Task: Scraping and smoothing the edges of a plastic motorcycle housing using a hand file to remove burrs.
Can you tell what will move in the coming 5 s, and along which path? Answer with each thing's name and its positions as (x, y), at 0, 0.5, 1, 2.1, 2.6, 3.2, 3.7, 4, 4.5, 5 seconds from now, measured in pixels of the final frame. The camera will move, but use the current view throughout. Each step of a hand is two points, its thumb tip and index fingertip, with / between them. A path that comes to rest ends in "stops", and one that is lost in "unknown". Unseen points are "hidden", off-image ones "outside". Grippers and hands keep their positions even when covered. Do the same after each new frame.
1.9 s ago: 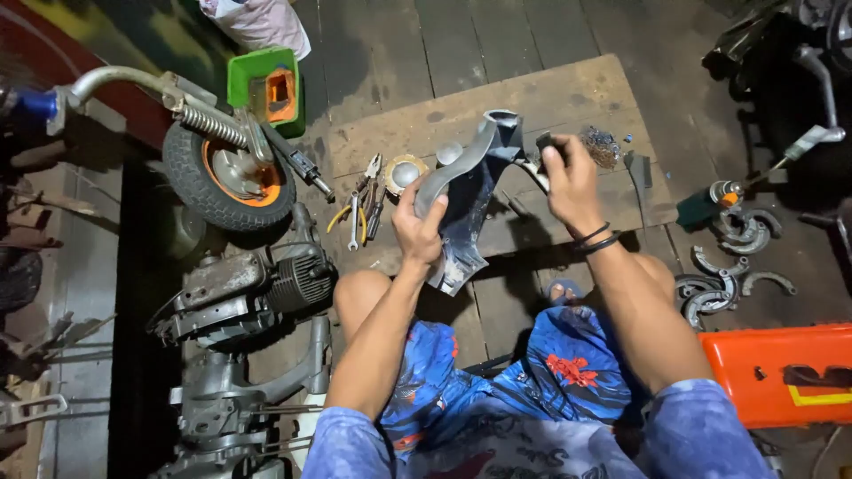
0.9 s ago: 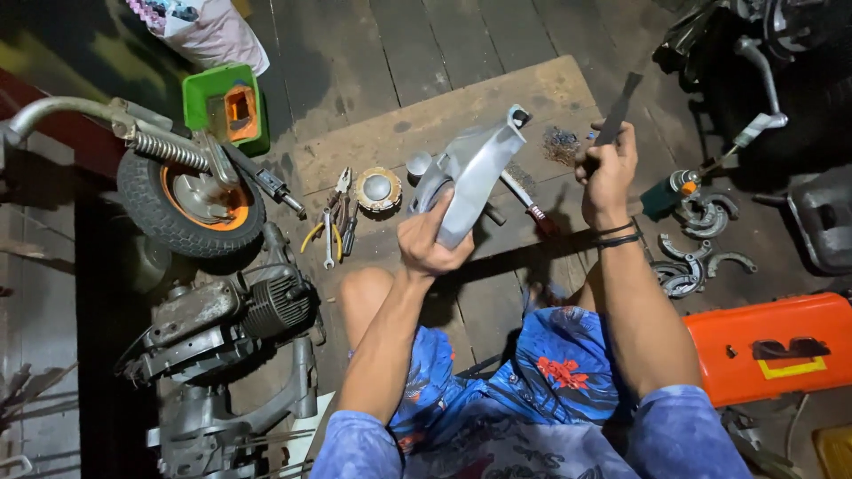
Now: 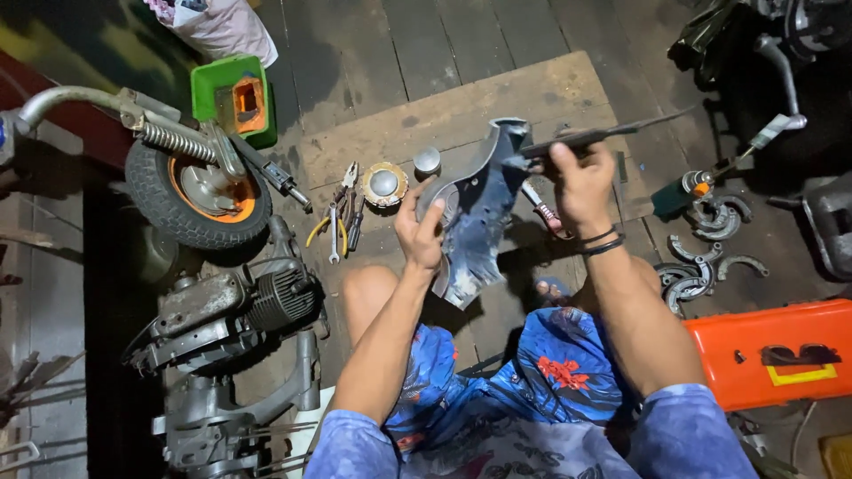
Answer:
grey plastic motorcycle housing: (479, 206) (485, 216) (478, 212) (477, 204) (474, 206) (470, 195) stops
dark metal hand file: (592, 136) (568, 141) (553, 143) (557, 141) (546, 149) (551, 139) (547, 145) (553, 138) (552, 139) (548, 148)
left hand: (441, 201)/(432, 179) (445, 205)/(440, 186) (446, 204)/(437, 183) (460, 208)/(446, 190) (460, 207)/(443, 189) (469, 212)/(449, 188) (469, 214)/(448, 191) (470, 215)/(451, 191) (468, 215)/(449, 186) (464, 208)/(445, 186)
right hand: (549, 148)/(563, 139) (526, 156)/(541, 153) (507, 160)/(517, 159) (510, 157)/(520, 154) (504, 165)/(517, 162) (511, 155)/(520, 153) (511, 162)/(523, 159) (517, 156)/(528, 151) (517, 155)/(526, 151) (506, 166)/(520, 162)

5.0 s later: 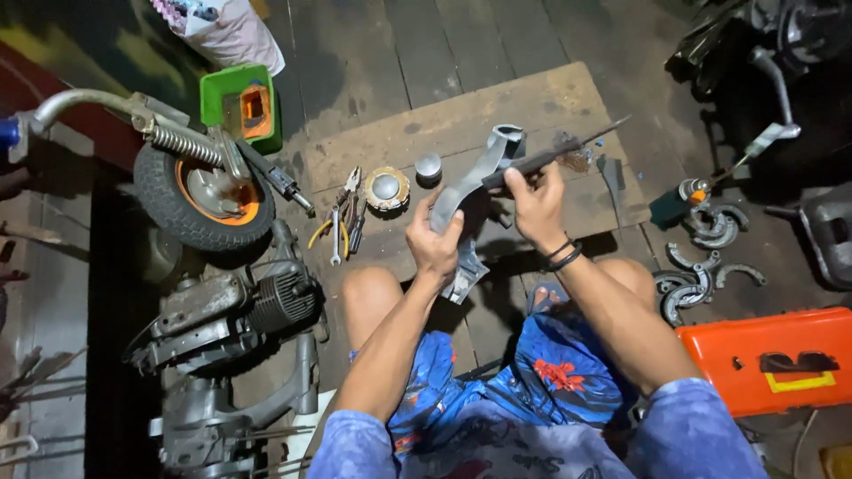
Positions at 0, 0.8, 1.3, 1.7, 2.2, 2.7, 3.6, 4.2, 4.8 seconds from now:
grey plastic motorcycle housing: (470, 200) (474, 208) (476, 215) (474, 214) (467, 201) (474, 205) (492, 222) stops
left hand: (466, 213)/(447, 191) (464, 211)/(447, 191) (460, 210)/(446, 191) (462, 212)/(449, 195) (467, 215)/(449, 189) (467, 211)/(448, 191) (454, 200)/(448, 192) (449, 196)/(449, 196) (445, 198)/(445, 199)
right hand: (507, 172)/(521, 169) (500, 172)/(512, 161) (501, 172)/(511, 168) (508, 172)/(516, 168) (501, 169)/(515, 159) (520, 160)/(529, 157) (524, 159)/(531, 154) (518, 161)/(524, 163) (511, 165)/(519, 169)

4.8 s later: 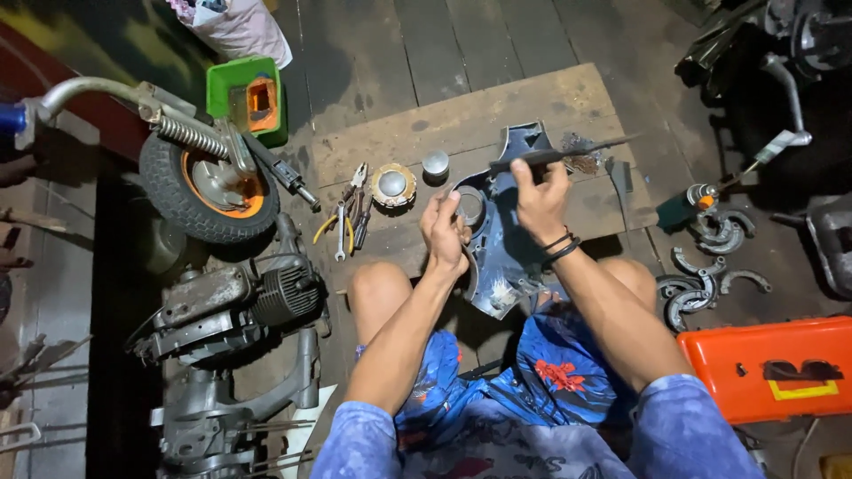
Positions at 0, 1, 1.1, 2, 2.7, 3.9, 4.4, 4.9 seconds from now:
grey plastic motorcycle housing: (502, 222) (500, 220) (498, 221) (485, 210) (477, 196) (496, 221) stops
left hand: (452, 193)/(452, 194) (456, 194)/(449, 191) (456, 195)/(448, 191) (474, 204)/(458, 193) (482, 210)/(460, 189) (442, 190)/(455, 193) stops
right hand: (520, 161)/(527, 166) (514, 162)/(524, 166) (524, 153)/(533, 157) (521, 160)/(534, 160) (523, 162)/(533, 164) (503, 168)/(516, 170) (518, 160)/(527, 163) (506, 164)/(514, 168)

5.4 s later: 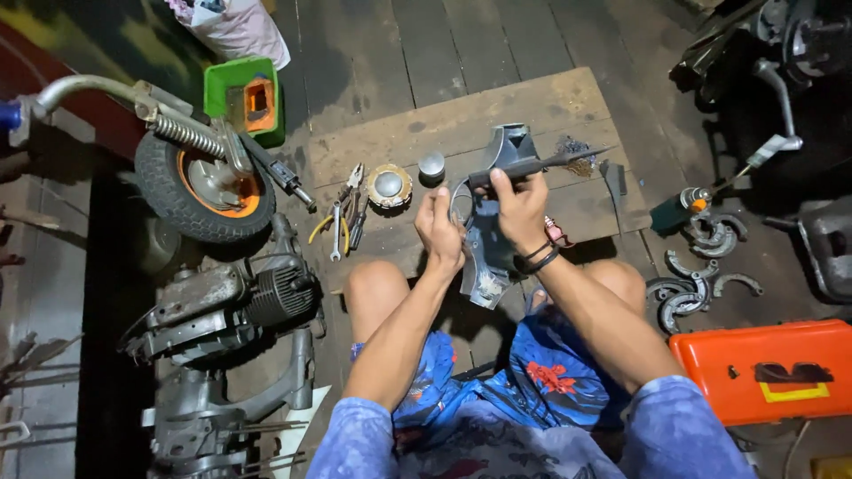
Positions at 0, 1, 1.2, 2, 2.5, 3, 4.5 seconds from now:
grey plastic motorcycle housing: (487, 220) (494, 220) (493, 221) (492, 223) (490, 224) (491, 228) (477, 200)
left hand: (440, 191)/(450, 197) (441, 190)/(452, 197) (438, 188)/(451, 197) (446, 192)/(457, 199) (445, 192)/(455, 203) (449, 192)/(459, 200) (459, 194)/(456, 189)
right hand: (492, 171)/(504, 172) (497, 163)/(503, 169) (491, 166)/(498, 170) (486, 175)/(494, 177) (488, 182)/(499, 185) (491, 177)/(498, 174) (510, 174)/(518, 170)

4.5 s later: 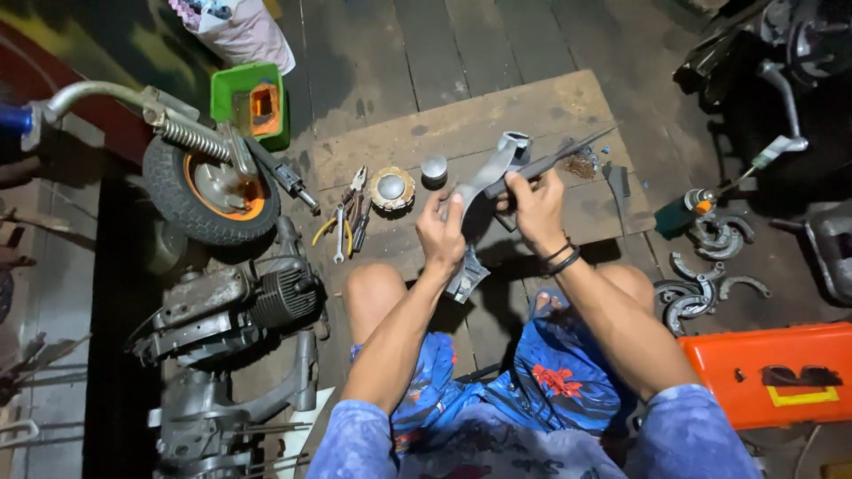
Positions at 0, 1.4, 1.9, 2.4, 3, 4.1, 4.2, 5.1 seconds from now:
grey plastic motorcycle housing: (479, 202) (479, 193) (478, 194) (477, 195) (480, 197) (480, 200) (480, 207) (481, 224)
dark metal hand file: (543, 165) (555, 151) (551, 157) (548, 160) (543, 165) (535, 170) (545, 162) (535, 175)
right hand: (512, 176)/(521, 172) (524, 161)/(527, 161) (506, 171)/(511, 165) (515, 168)/(517, 166) (499, 178)/(504, 164) (497, 185)/(501, 181) (510, 175)/(511, 172) (497, 186)/(501, 184)

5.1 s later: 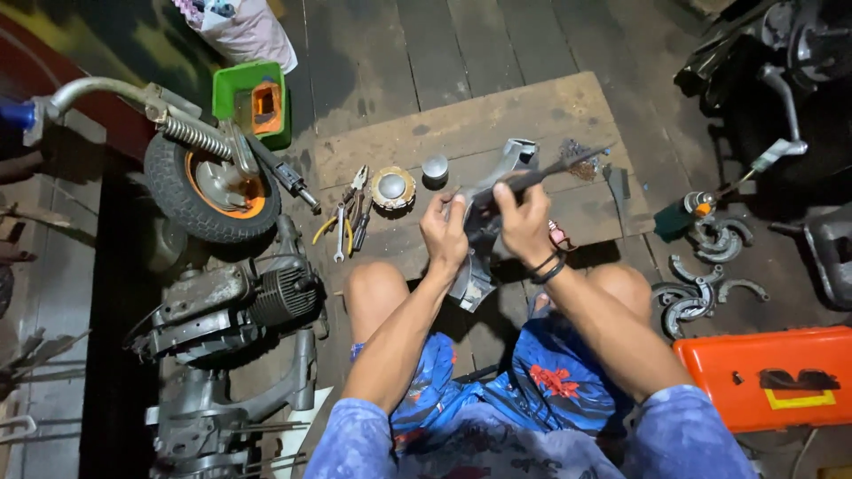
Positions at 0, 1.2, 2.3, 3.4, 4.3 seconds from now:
grey plastic motorcycle housing: (482, 224) (489, 233) (486, 242) (487, 227) (501, 213)
dark metal hand file: (537, 176) (546, 166) (532, 175) (561, 168) (581, 157)
left hand: (462, 195)/(460, 198) (460, 196)/(464, 201) (461, 198)/(471, 207) (455, 193)/(464, 196) (474, 221)/(476, 175)
right hand: (498, 185)/(502, 184) (507, 175)/(513, 174) (500, 185)/(505, 188) (528, 185)/(527, 182) (543, 164)/(556, 169)

